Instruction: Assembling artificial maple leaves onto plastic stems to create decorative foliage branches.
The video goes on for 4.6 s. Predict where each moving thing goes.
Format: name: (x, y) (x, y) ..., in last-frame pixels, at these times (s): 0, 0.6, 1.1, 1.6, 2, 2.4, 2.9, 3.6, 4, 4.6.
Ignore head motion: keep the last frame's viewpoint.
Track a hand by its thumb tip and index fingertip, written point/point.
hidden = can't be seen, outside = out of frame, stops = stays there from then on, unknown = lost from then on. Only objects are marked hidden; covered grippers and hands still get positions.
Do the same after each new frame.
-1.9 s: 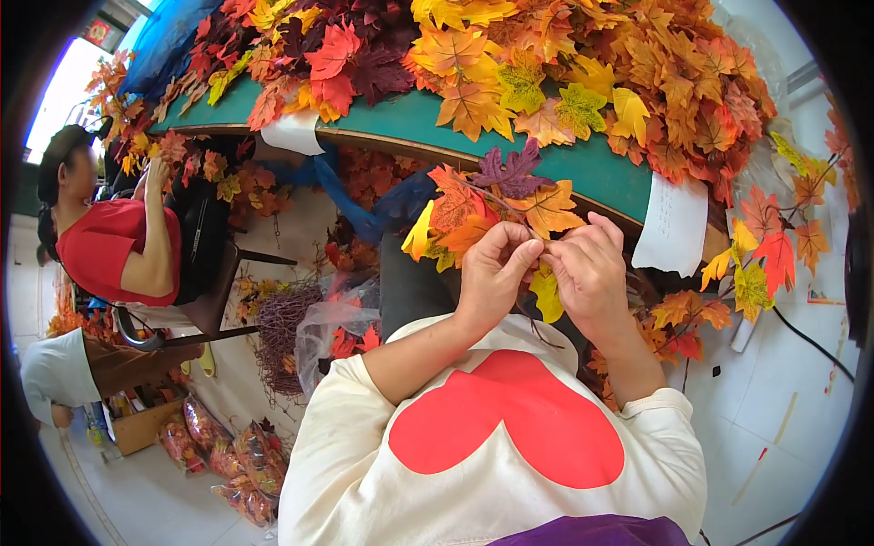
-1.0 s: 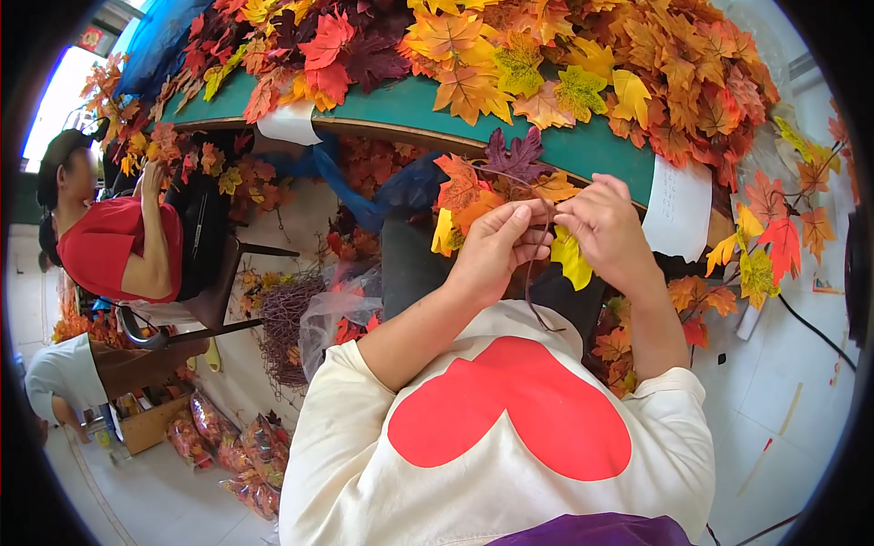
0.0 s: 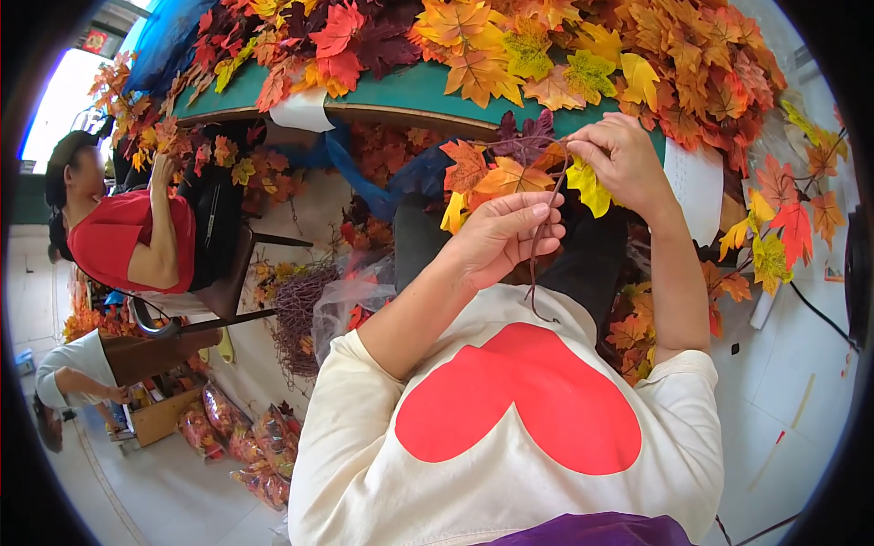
maple leaf branch with brown looped stem: (522, 180) (531, 192) (534, 189) (523, 192) (523, 190) (531, 171) (536, 166) (531, 162) (515, 169) (518, 172)
coral red maple leaf: hidden hidden hidden hidden hidden hidden (734, 138) (653, 173) (571, 258) (571, 264)
left hand: (541, 203)/(556, 198) (523, 235)/(538, 232) (500, 233)/(511, 229) (494, 230)/(504, 227) (498, 227)/(508, 216) (511, 194)/(518, 183) (521, 191)/(528, 180) (547, 183)/(558, 169) (543, 197)/(545, 178) (548, 205)/(550, 188)
right hand: (576, 144)/(578, 147) (568, 167)/(566, 165) (572, 172)/(565, 174) (564, 176)/(561, 179) (588, 152)/(590, 131) (726, 140)/(731, 133) (743, 132)/(745, 132) (679, 146)/(684, 145) (572, 220)/(582, 212) (575, 225)/(585, 220)

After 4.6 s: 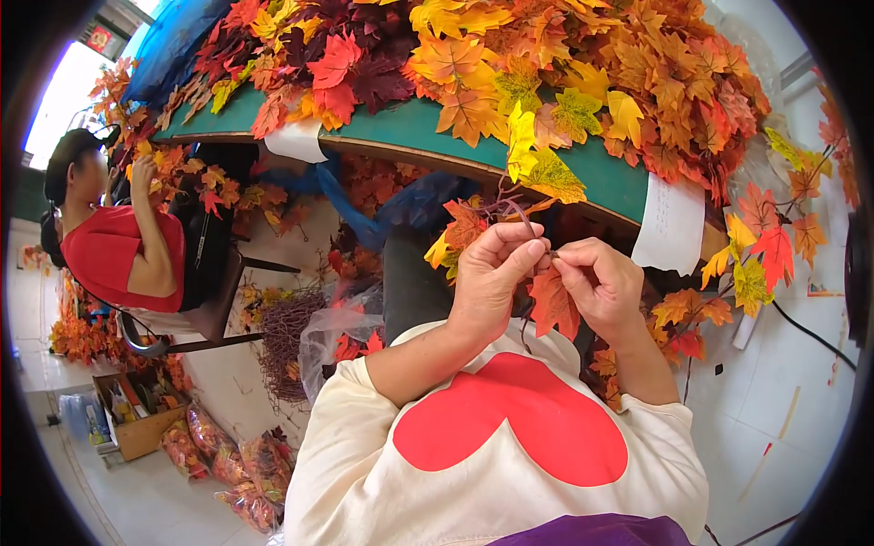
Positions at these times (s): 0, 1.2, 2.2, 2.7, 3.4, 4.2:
maple leaf branch with brown looped stem: (505, 213) (461, 217) (481, 221) (488, 217) (486, 221) (502, 196)
coral red maple leaf: (554, 300) (518, 249) (483, 246) (519, 242) (520, 234) (585, 191)
peach-orange maple leaf: (552, 128) (552, 128) (599, 124) (622, 123) (605, 140) (544, 278)
bunch of yellow and green maple leaves: (578, 113) (578, 113) (580, 77) (612, 71) (637, 84) (623, 94)
left hand: (534, 244)/(536, 228) (478, 245)/(470, 215) (483, 243)/(486, 219) (492, 242)/(492, 219) (490, 237)/(492, 215) (523, 224)/(513, 187)
right hand: (559, 263)/(568, 259) (543, 130)/(548, 131) (573, 95)/(569, 97) (637, 101)/(616, 91) (606, 104)/(605, 106) (547, 246)/(548, 238)

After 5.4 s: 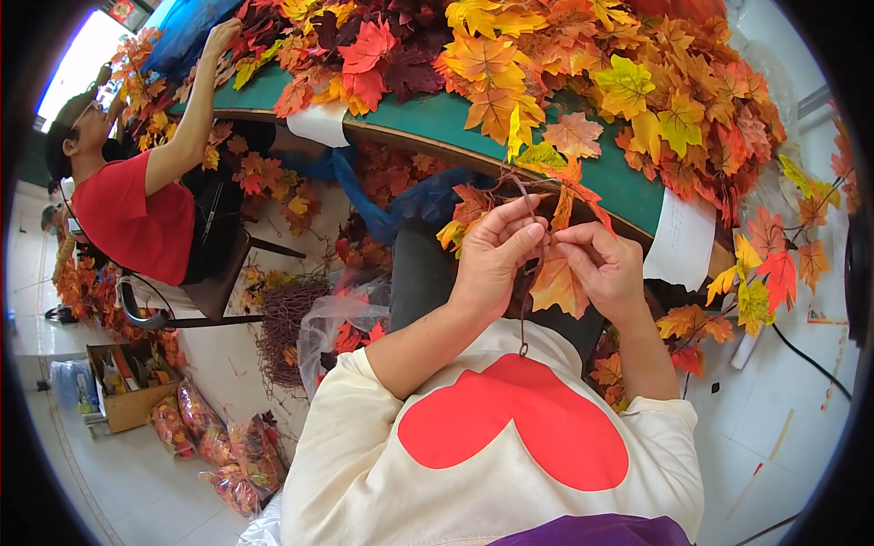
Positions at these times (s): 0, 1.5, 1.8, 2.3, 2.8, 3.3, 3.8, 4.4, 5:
maple leaf branch with brown looped stem: (526, 205) (527, 205) (527, 202) (520, 195) (527, 188) (536, 196) (540, 184) stops
coral red maple leaf: (587, 195) (570, 176) (544, 172) (537, 159) (537, 150) (547, 171) (542, 155) (505, 140) (533, 143)
peach-orange maple leaf: (559, 287) (567, 276) (562, 275) (566, 257) (570, 233) (565, 250) (576, 221) (580, 205) (579, 209)
red-orange maple leaf: hidden hidden hidden hidden hidden hidden hidden (708, 185) (740, 181)
left hand: (536, 226)/(535, 198) (535, 221)/(541, 200) (533, 231)/(539, 217) (556, 248)/(538, 230) (544, 233)/(543, 220) (529, 228)/(553, 219) (544, 217)/(548, 213) stops
right hand: (564, 248)/(563, 238) (563, 225)/(563, 225) (562, 217)/(561, 218) (554, 202)/(554, 201) (557, 188)/(561, 182) (564, 204)/(560, 203) (595, 199)/(601, 183) (712, 183)/(718, 181) (769, 178)/(765, 177)

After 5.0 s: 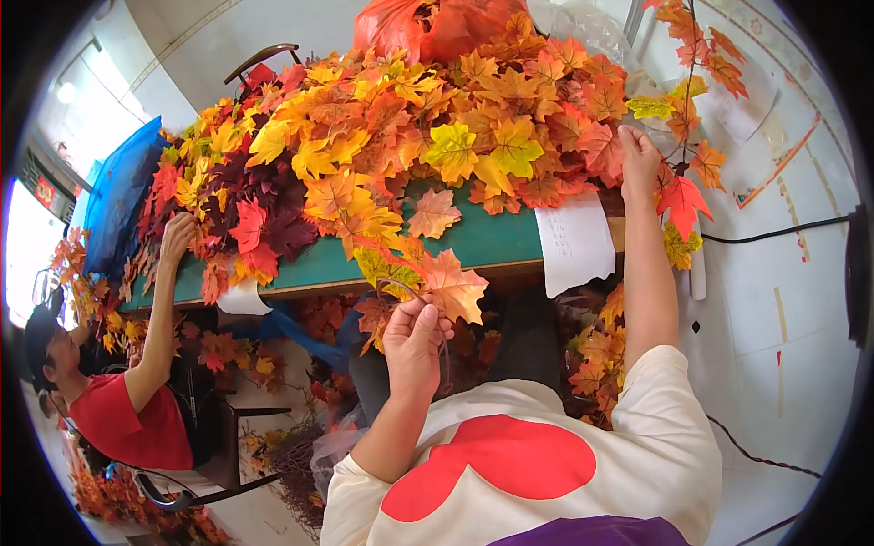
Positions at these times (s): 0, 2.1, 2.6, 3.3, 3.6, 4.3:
maple leaf branch with brown looped stem: (410, 287) (403, 304) (405, 302) (408, 303) (394, 281) (602, 229)
coral red maple leaf: (389, 255) (394, 282) (398, 282) (394, 269) (359, 269) hidden
peach-orange maple leaf: (452, 285) (440, 281) (442, 284) (439, 272) (394, 253) hidden
red-orange maple leaf: (601, 150) (468, 346) (463, 356) (478, 330) (449, 283) hidden
left hand: (427, 306)/(427, 303) (424, 311)/(427, 312) (428, 313)/(432, 316) (428, 305)/(433, 306) (391, 291)/(401, 286) (475, 295)/(457, 256)
right hand: (624, 126)/(622, 127) (455, 314)/(455, 309) (453, 316)/(455, 313) (460, 299)/(456, 289) (490, 299)/(493, 286) (675, 76)/(647, 44)

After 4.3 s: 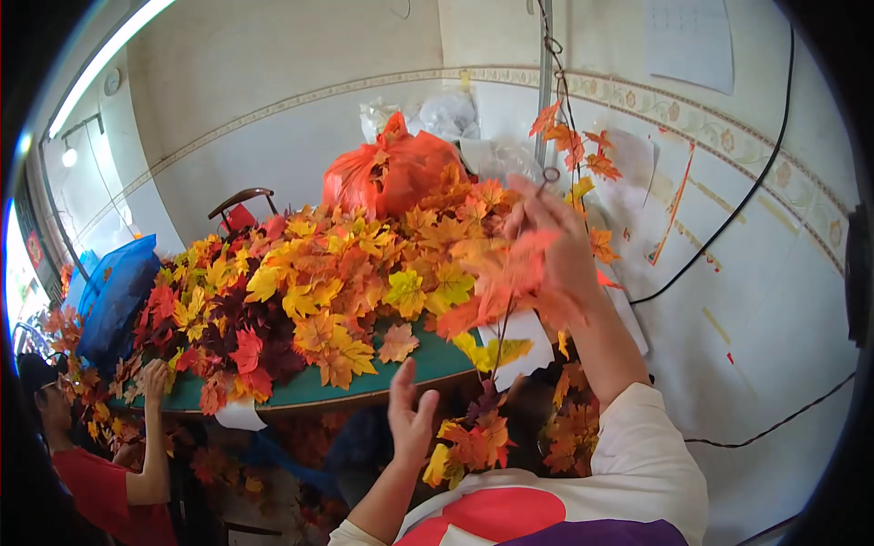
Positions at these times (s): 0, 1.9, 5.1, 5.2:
maple leaf branch with brown looped stem: (503, 321) (491, 210) hidden hidden
left hand: (433, 394)/(416, 368) (479, 248)/(484, 266) (531, 437)/(542, 433) (524, 439)/(535, 436)
right hand: (529, 203)/(511, 187) (549, 83)/(552, 91) unknown

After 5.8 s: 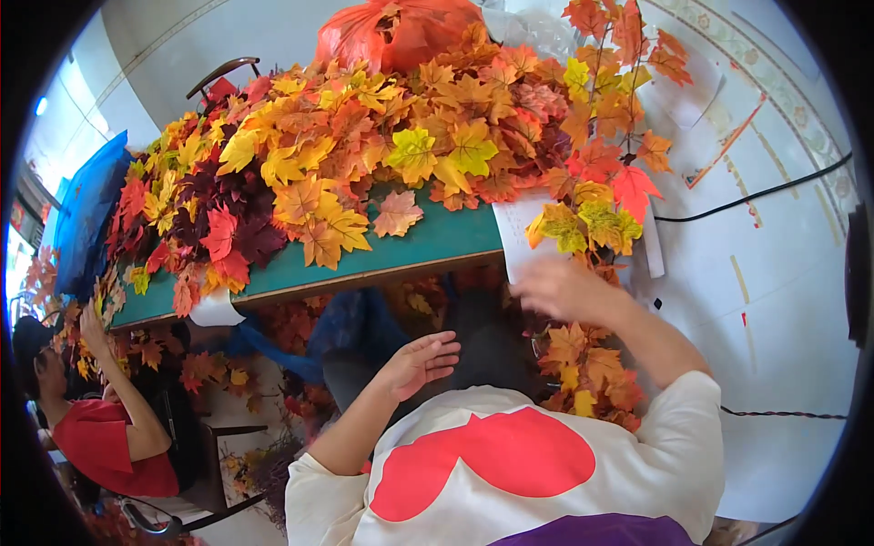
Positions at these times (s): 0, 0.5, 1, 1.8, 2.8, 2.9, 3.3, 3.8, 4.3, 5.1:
maple leaf branch with brown looped stem: (598, 150) (659, 157) hidden hidden hidden hidden hidden hidden hidden hidden
long maple leaf garland: (628, 150) (678, 172) (652, 186) hidden hidden hidden hidden hidden (633, 211) (633, 211)
bare brown plastic stem: hidden hidden hidden hidden hidden hidden (291, 487) (258, 472) (290, 418) (353, 351)
left hand: (440, 344)/(454, 337) (421, 338)/(432, 331) (375, 343)/(383, 334) (330, 512)/(318, 519) (316, 487)/(314, 495) (312, 487)/(310, 495) (292, 494)/(295, 497) (266, 478)/(258, 475) (328, 439)/(316, 428) (328, 400)/(342, 391)
right hand: (534, 297)/(530, 286) (620, 211)/(623, 194) (620, 191)/(620, 170) (355, 389)/(338, 386) (367, 453)/(354, 461) (361, 449)/(354, 457) (359, 444)/(355, 455) (360, 451)/(347, 449) (335, 386)/(320, 374) (380, 321)/(378, 329)

